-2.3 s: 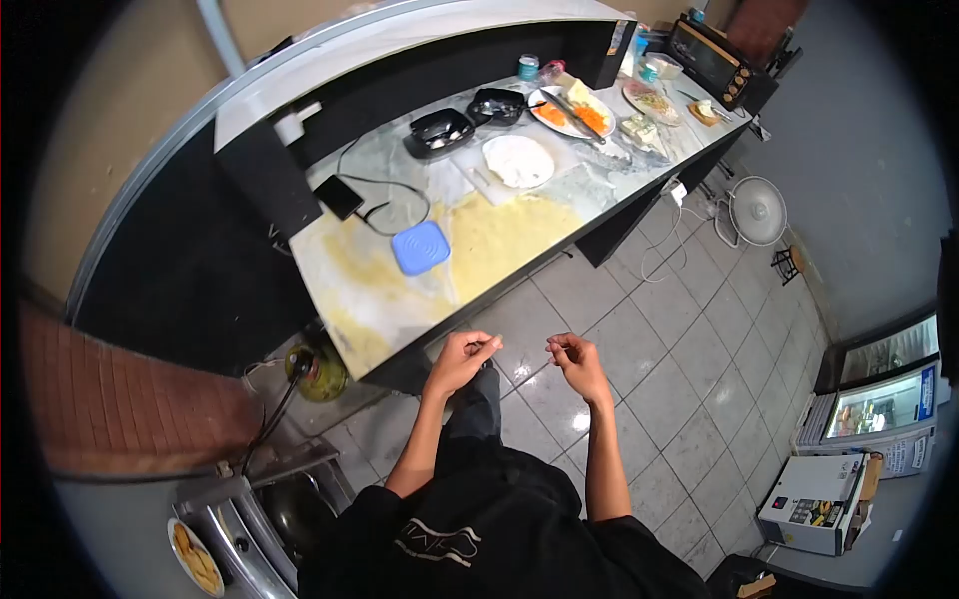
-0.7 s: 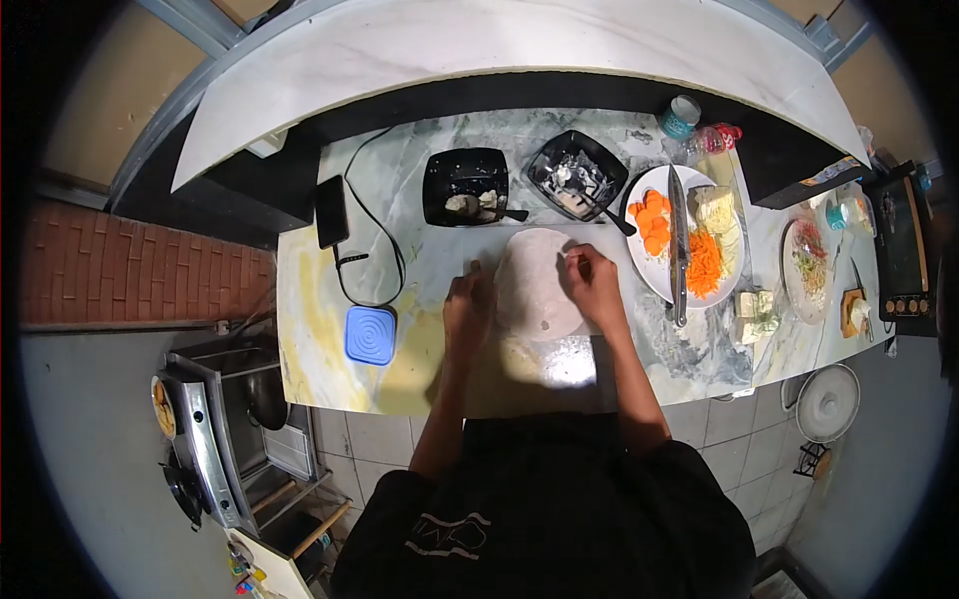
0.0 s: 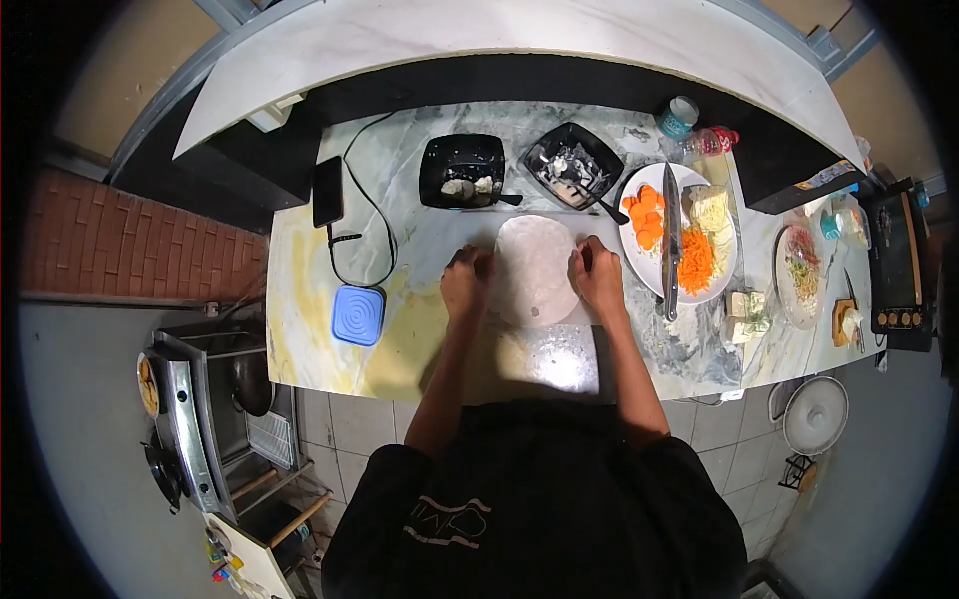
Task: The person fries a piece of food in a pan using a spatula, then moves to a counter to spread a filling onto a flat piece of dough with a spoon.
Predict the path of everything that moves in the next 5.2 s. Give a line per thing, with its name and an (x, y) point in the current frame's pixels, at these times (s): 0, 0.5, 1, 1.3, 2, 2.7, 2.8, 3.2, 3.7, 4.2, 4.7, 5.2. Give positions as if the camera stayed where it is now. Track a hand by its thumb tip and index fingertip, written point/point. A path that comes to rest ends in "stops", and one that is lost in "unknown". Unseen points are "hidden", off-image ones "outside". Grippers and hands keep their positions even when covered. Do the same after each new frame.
metal spoon with black handle: (493, 195) (493, 195) (488, 194) (494, 192) (568, 262) (557, 283) (557, 279) (569, 270) (572, 273) (587, 267) (585, 271) (557, 276)
left hand: (492, 255)/(486, 255) (489, 255)/(482, 253) (548, 285)/(536, 251) (548, 291)/(538, 260) (495, 269)/(493, 252) (490, 274)/(492, 259) (490, 274)/(493, 259) (494, 273)/(492, 260) (492, 274)/(491, 259) (492, 271)/(491, 261) (494, 276)/(493, 258) (497, 285)/(494, 259)
right hand: (579, 255)/(583, 250) (580, 249)/(588, 250) (504, 196)/(512, 219) (512, 190)/(509, 207) (599, 285)/(597, 293) (586, 294)/(585, 311) (584, 287)/(585, 307) (594, 276)/(597, 297) (597, 278)/(596, 300) (617, 270)/(617, 289) (616, 275)/(613, 298) (582, 278)/(578, 291)

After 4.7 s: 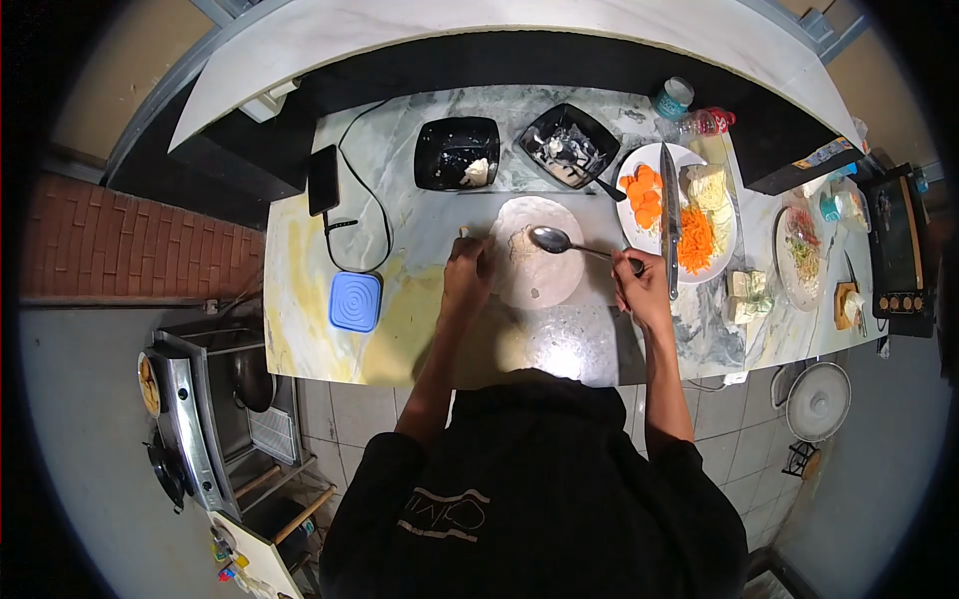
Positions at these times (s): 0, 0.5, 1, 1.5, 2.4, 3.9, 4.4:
metal spoon with black handle: (583, 249) (555, 256) (560, 259) (571, 266) (591, 256) (589, 259) (567, 248)
right hand: (614, 252)/(612, 275) (580, 257)/(577, 271) (588, 256)/(584, 273) (600, 269)/(594, 284) (619, 258)/(620, 265) (614, 257)/(614, 268) (594, 243)/(592, 263)

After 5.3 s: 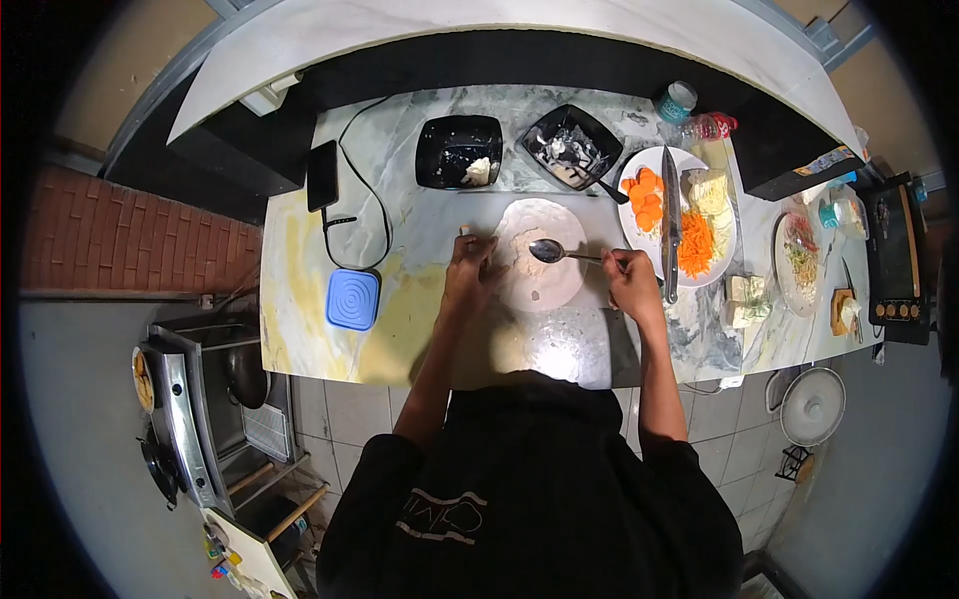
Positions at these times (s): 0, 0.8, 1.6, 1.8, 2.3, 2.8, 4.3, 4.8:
metal spoon with black handle: (575, 256) (599, 258) (586, 223) (537, 194) (494, 160) (496, 172) (573, 266) (591, 279)
left hand: (502, 271)/(495, 241) (502, 271)/(495, 241) (474, 237)/(461, 219) (446, 206)/(424, 200) (442, 178)/(417, 176) (440, 178)/(425, 173) (485, 238)/(462, 216) (485, 244)/(471, 224)
right hand: (602, 255)/(604, 269) (632, 260)/(631, 266) (625, 234)/(618, 260) (575, 201)/(572, 226) (514, 162)/(510, 165) (520, 167)/(514, 178) (605, 300)/(597, 289) (632, 283)/(615, 284)

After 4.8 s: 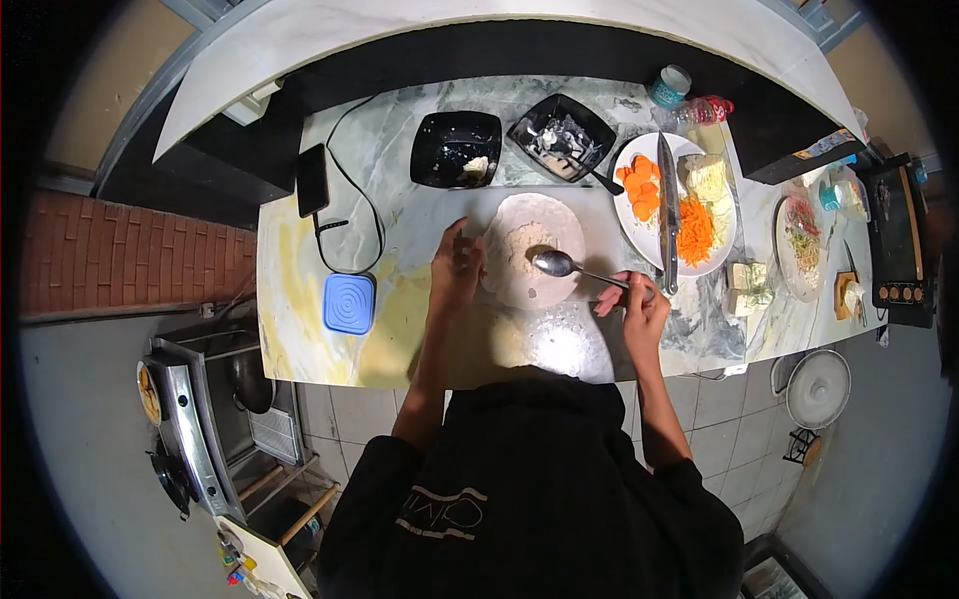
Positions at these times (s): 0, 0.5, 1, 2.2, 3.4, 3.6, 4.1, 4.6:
metal spoon with black handle: (587, 274) (597, 254) (593, 263) (592, 239) (563, 210) (526, 174) (492, 147) (492, 175)
left hand: (478, 242)/(463, 222) (499, 268)/(490, 239) (498, 269)/(491, 239) (503, 277)/(493, 236) (489, 254)/(479, 232) (477, 231)/(461, 213) (457, 192)/(424, 190) (451, 185)/(424, 181)
right hand: (630, 277)/(613, 278) (646, 242)/(623, 254) (632, 250)/(615, 262) (639, 225)/(618, 238) (606, 209)/(584, 214) (560, 183)/(545, 184) (513, 154)/(507, 150) (514, 170)/(508, 178)

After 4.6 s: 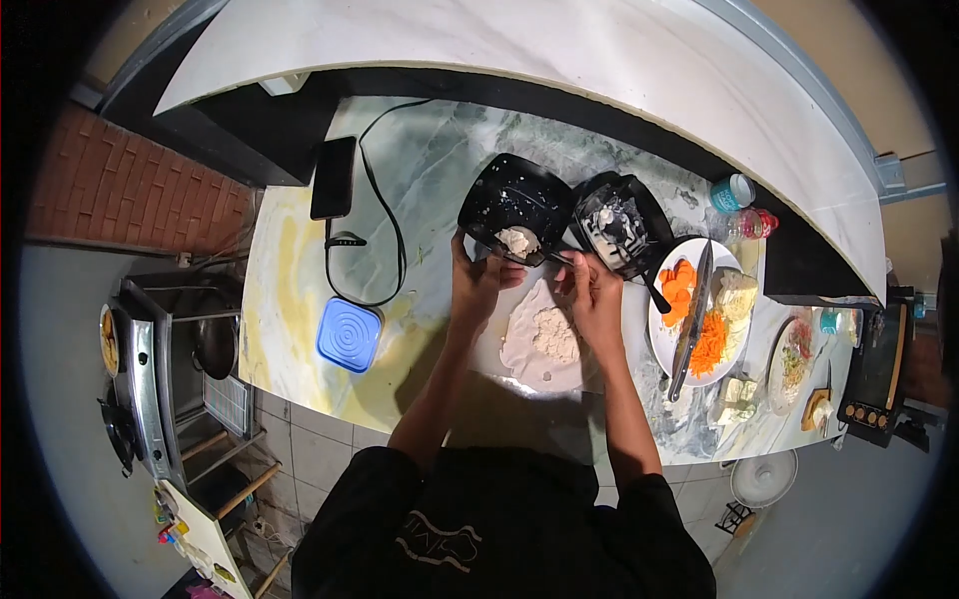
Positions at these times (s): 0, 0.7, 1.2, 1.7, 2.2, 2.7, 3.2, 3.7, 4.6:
metal spoon with black handle: (548, 253) (552, 232) (569, 253) (560, 265) (552, 258) (570, 246) (544, 263) (554, 262) (547, 248)
right hand: (575, 258)/(563, 260) (584, 258)/(573, 247) (597, 270)/(589, 277) (587, 276)/(571, 274) (586, 260)/(566, 263) (593, 255)/(575, 257) (567, 274)/(554, 277) (575, 284)/(573, 272) (580, 265)/(565, 262)

